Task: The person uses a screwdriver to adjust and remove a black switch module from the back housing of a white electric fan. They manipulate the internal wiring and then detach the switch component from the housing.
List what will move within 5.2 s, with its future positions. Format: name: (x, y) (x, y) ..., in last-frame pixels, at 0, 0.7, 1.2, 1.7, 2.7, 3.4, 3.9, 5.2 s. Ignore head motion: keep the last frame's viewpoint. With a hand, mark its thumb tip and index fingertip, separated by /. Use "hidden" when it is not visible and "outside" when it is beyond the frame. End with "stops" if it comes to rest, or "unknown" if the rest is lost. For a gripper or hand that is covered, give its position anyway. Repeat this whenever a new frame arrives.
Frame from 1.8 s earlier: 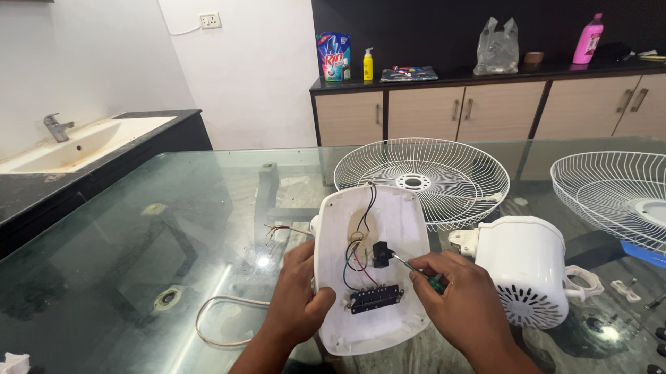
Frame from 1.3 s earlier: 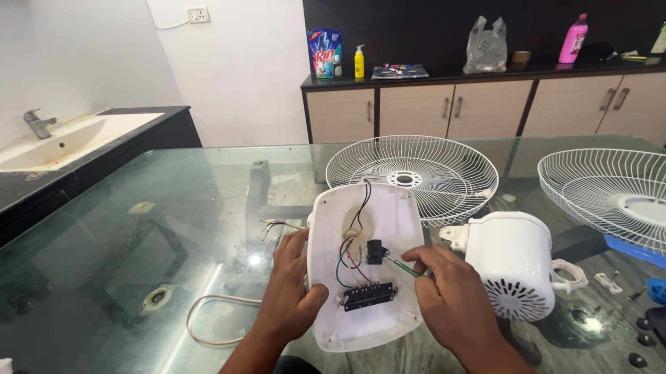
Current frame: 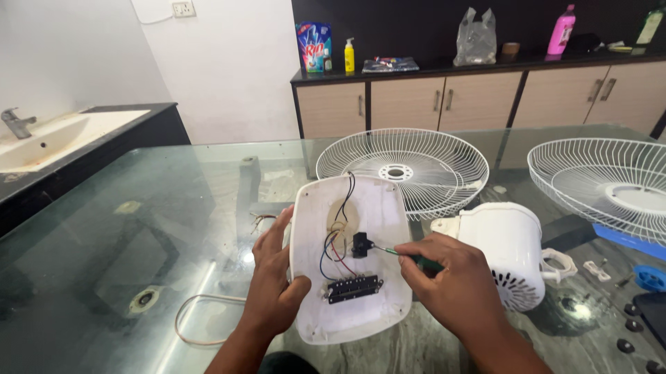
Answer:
green-handled screwdriver: (408, 257) (408, 259) (407, 258) (406, 259) (407, 259) (407, 257) (416, 249) (394, 229)
left hand: (303, 286)/(316, 235) (302, 287)/(315, 234) (302, 287)/(318, 243) (304, 287)/(316, 239) (303, 285)/(314, 238) (305, 285)/(314, 243) (304, 287)/(317, 238) (308, 292)/(323, 246)
right hand: (404, 262)/(400, 247) (403, 264)/(399, 248) (402, 264)/(397, 248) (401, 263)/(396, 247) (400, 263)/(407, 256) (404, 252)/(413, 254) (397, 247)/(390, 227) (384, 260)/(385, 250)

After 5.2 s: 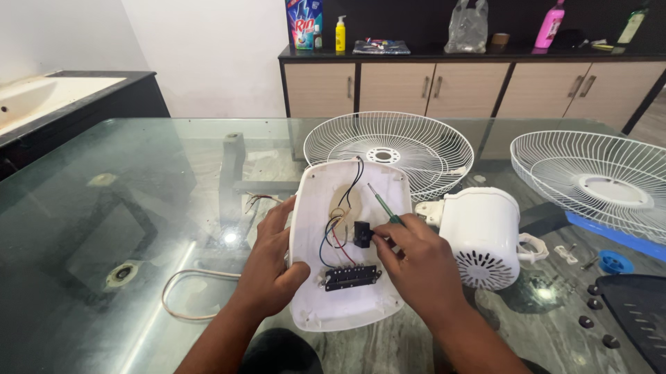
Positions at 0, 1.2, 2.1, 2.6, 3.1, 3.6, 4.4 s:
left hand: (300, 271)/(316, 226) (315, 260)/(318, 224) (314, 261)/(321, 228) (318, 261)/(322, 225) (309, 247)/(314, 219) (302, 260)/(297, 190) (302, 263)/(316, 220)

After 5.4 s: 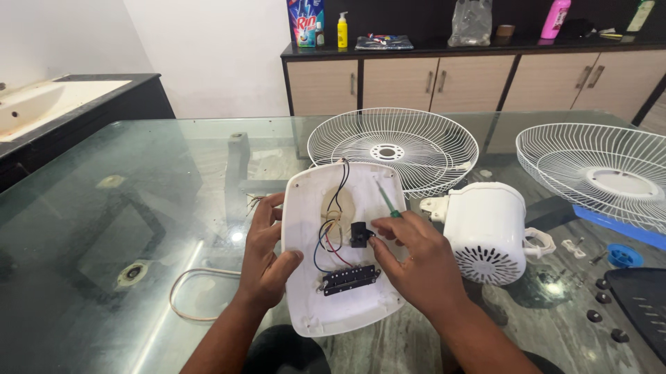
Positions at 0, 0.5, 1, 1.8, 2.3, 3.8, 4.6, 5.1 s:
green-handled screwdriver: (389, 206) (414, 187) (406, 200) (401, 203) (390, 208) (380, 212) (393, 207) (394, 206)
small metal screw: (370, 235) (369, 232) (368, 234) (368, 234) (369, 235) (367, 239) (375, 232) (377, 223)
right hand: (374, 243)/(376, 223) (376, 241)/(394, 191) (375, 241)/(387, 219) (374, 241)/(386, 221) (374, 243)/(379, 224) (372, 245)/(374, 234) (376, 237)/(382, 230) (382, 231)/(380, 210)

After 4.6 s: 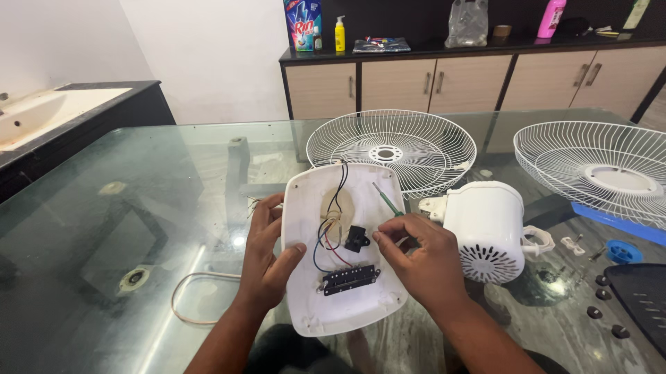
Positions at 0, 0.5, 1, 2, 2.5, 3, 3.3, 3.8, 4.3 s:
green-handled screwdriver: (393, 209) (395, 207) (479, 179) (582, 275) (616, 295) (605, 234) (429, 217) (438, 204) (440, 208)
left hand: (299, 252)/(308, 221) (297, 250)/(309, 222) (306, 247)/(306, 224) (297, 222)/(300, 201) (295, 224)/(296, 200) (291, 226)/(282, 189) (285, 229)/(278, 194) (242, 227)/(217, 186) (240, 234)/(237, 216)
right hand: (378, 238)/(383, 231) (383, 232)/(381, 212) (446, 196)/(459, 191) (566, 287)/(568, 274) (589, 292)/(591, 272) (573, 228)/(571, 212) (399, 221)/(399, 202) (399, 214)/(406, 188) (402, 217)/(413, 195)

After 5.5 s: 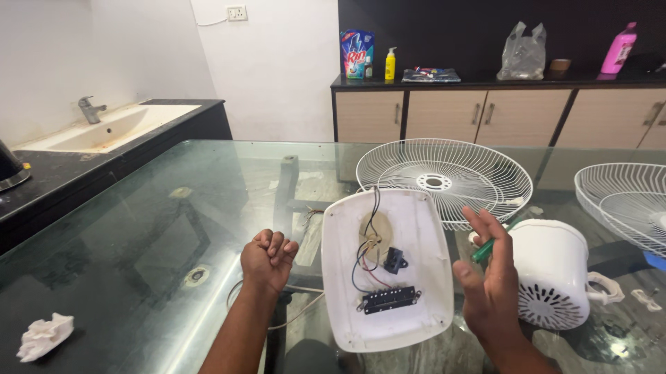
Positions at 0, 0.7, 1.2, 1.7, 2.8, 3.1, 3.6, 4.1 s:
green-handled screwdriver: (491, 243) (499, 241) (494, 256) (498, 248) (443, 285) (439, 287) (429, 279) (429, 290)
left hand: (273, 242)/(263, 244) (293, 251)/(289, 249) (296, 253)/(293, 250) (324, 244)/(328, 231) (309, 228)/(315, 212) (311, 231)/(326, 216) (317, 235)/(338, 224) (320, 234)/(343, 230)
right hand: (458, 261)/(482, 210) (474, 271)/(469, 262) (474, 274)/(456, 259) (442, 250)/(474, 228) (455, 269)/(445, 287) (449, 271)/(443, 289) (428, 270)/(427, 275) (421, 284)/(426, 289)

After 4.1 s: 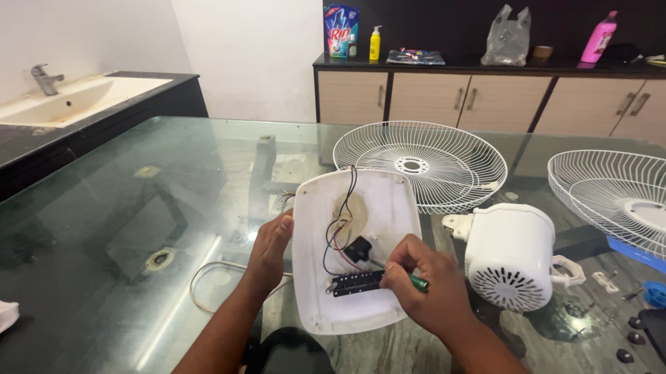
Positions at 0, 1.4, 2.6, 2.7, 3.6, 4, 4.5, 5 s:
white plastic fan base housing: (357, 250) (359, 250) (364, 249) (361, 250) (344, 247) (341, 245) (340, 239) (329, 227)
green-handled screwdriver: (398, 272) (413, 266) (413, 274) (414, 272) (402, 277) (400, 265) stops
small black switch module: (358, 249) (371, 241) (373, 261) (369, 260) (290, 233) (296, 243) (310, 247) (304, 239)
left hand: (288, 217)/(313, 214) (279, 214)/(305, 201) (377, 280)/(372, 239) (374, 277)/(368, 239) (309, 220)/(297, 212) (323, 236)/(309, 220) (334, 251)/(322, 223) (324, 241)/(309, 220)
right hand: (390, 266)/(395, 271) (425, 256)/(401, 241) (427, 264)/(397, 256) (431, 263)/(401, 255) (391, 277)/(398, 267) (391, 269)/(395, 255) (393, 265)/(396, 251) (391, 261)/(392, 253)

